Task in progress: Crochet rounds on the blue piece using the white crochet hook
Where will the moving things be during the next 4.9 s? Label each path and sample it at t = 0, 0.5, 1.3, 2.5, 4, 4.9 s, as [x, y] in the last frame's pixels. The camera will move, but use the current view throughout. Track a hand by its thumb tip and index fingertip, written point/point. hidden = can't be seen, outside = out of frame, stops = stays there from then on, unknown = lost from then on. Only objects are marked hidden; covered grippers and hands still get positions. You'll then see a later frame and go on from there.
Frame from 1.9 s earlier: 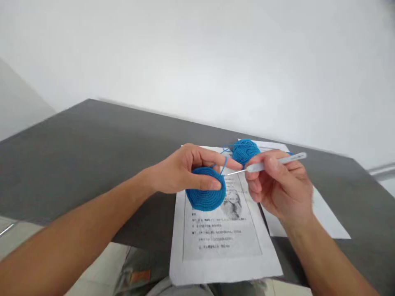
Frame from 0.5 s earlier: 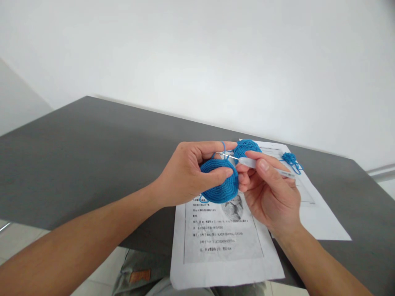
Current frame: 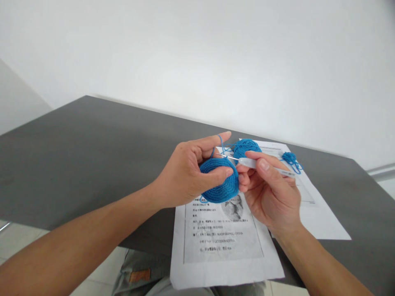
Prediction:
white crochet hook: [256, 164] [256, 165] [269, 166] [266, 181] [285, 165] [267, 206]
left hand: [234, 175]/[230, 133] [235, 174]/[228, 129] [233, 175]/[232, 134] [231, 171]/[225, 131] [233, 177]/[232, 143] [240, 181]/[235, 145]
right hand: [259, 161]/[252, 154] [259, 163]/[252, 155] [265, 158]/[256, 159] [246, 174]/[248, 162] [275, 160]/[263, 161] [232, 189]/[241, 172]

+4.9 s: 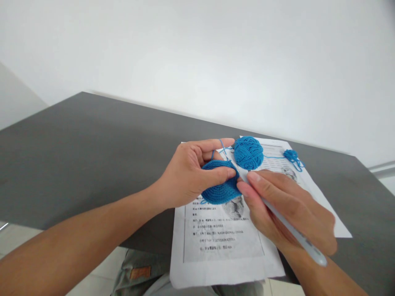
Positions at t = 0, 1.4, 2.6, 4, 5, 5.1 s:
white crochet hook: [272, 208] [262, 163] [273, 165] [282, 170] [288, 175] [289, 176]
left hand: [243, 181]/[237, 142] [245, 184]/[243, 152] [241, 172]/[235, 145] [237, 177]/[235, 151] [231, 174]/[231, 146] [229, 172]/[232, 145]
right hand: [234, 188]/[245, 172] [264, 156]/[253, 161] [265, 158]/[258, 159] [264, 166]/[258, 169] [263, 168]/[258, 169] [262, 169]/[256, 169]

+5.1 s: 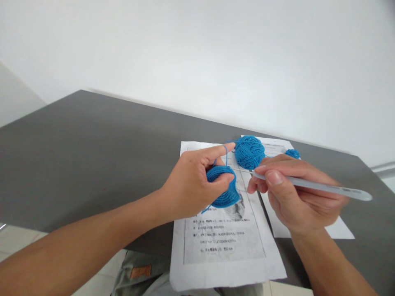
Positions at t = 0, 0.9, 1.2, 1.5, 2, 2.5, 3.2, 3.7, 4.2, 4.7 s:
blue crocheted piece: [222, 187] [220, 184] [220, 183] [220, 182] [216, 176] [217, 176] [219, 177] [225, 183] [218, 177] [218, 178]
white crochet hook: [297, 182] [298, 187] [301, 190] [295, 191] [268, 210] [265, 204] [275, 197] [287, 175] [282, 194] [286, 186]
left hand: [232, 175]/[235, 146] [227, 172]/[232, 138] [225, 171]/[232, 137] [223, 169]/[231, 136] [220, 163]/[227, 133] [226, 162]/[229, 127] [233, 166]/[230, 128] [243, 176]/[237, 136] [235, 162]/[229, 132] [234, 164]/[235, 132]
right hand: [267, 173]/[262, 173] [257, 177]/[256, 173] [256, 180]/[254, 177] [252, 179]/[248, 175] [238, 185]/[231, 184] [237, 184]/[234, 176] [241, 182]/[242, 171] [286, 159]/[262, 164] [242, 181]/[246, 169] [270, 174]/[258, 169]

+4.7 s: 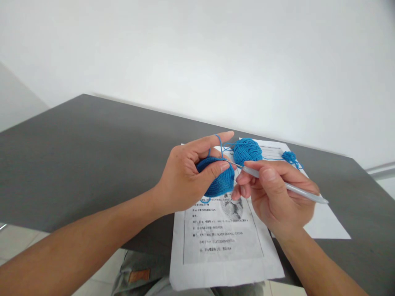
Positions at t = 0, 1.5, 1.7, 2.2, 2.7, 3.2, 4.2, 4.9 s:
blue crocheted piece: [215, 177] [210, 182] [210, 179] [209, 186] [212, 175] [208, 173] [206, 174] [206, 175]
white crochet hook: [275, 181] [241, 208] [249, 212] [241, 211] [241, 201] [248, 200] [278, 202] [267, 174]
left hand: [230, 163]/[230, 134] [236, 161]/[243, 137] [239, 161]/[236, 128] [235, 165]/[245, 138] [237, 157]/[234, 129] [233, 158]/[233, 128] [219, 167]/[230, 142] [224, 169]/[235, 145]
right hand: [261, 171]/[250, 167] [224, 200]/[218, 183] [225, 197]/[221, 186] [227, 207]/[214, 197] [227, 192]/[223, 175] [231, 190]/[236, 175] [252, 190]/[243, 178] [259, 168]/[253, 162]

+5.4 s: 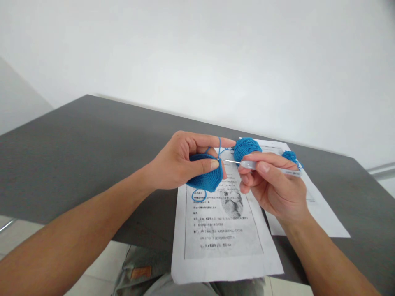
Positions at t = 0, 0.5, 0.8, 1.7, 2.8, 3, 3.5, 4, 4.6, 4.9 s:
blue crocheted piece: [205, 173] [204, 175] [203, 177] [203, 178] [202, 179] [201, 179] [202, 181] [205, 176] stops
white crochet hook: [260, 166] [276, 177] [282, 187] [281, 186] [276, 186] [278, 187] [282, 185] [274, 178] [267, 169] [266, 170]
left hand: [226, 166]/[235, 144] [228, 172]/[240, 152] [226, 176]/[238, 159] [225, 173]/[238, 161] [222, 181]/[236, 162] [221, 181]/[237, 166] [226, 183]/[238, 170] [226, 170]/[235, 151] stops
right hand: [256, 166]/[251, 158] [255, 178]/[254, 169] [258, 185]/[252, 175] [255, 185]/[252, 175] [254, 188]/[247, 176] [253, 187]/[246, 177] [256, 186]/[252, 175] [253, 176]/[250, 166] [261, 165]/[252, 158] [262, 166]/[252, 160]

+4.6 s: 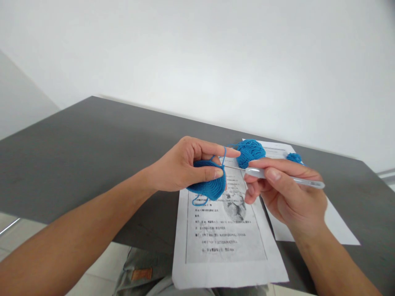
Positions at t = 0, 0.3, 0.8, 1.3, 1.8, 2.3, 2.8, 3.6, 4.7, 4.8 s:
white crochet hook: [273, 175] [271, 175] [272, 177] [272, 177] [274, 177] [276, 180] [282, 186] [287, 191] stops
left hand: [229, 176]/[240, 155] [231, 176]/[240, 156] [233, 178]/[239, 156] [232, 179]/[240, 154] [231, 178]/[242, 153] [231, 179]/[242, 155] [229, 183]/[241, 161] [228, 185]/[241, 174] stops
right hand: [266, 170]/[256, 163] [267, 171]/[257, 165] [269, 171]/[258, 166] [268, 174]/[258, 167] [267, 176]/[257, 167] [262, 180]/[256, 172] [260, 187]/[258, 178] [260, 192]/[258, 181] stops

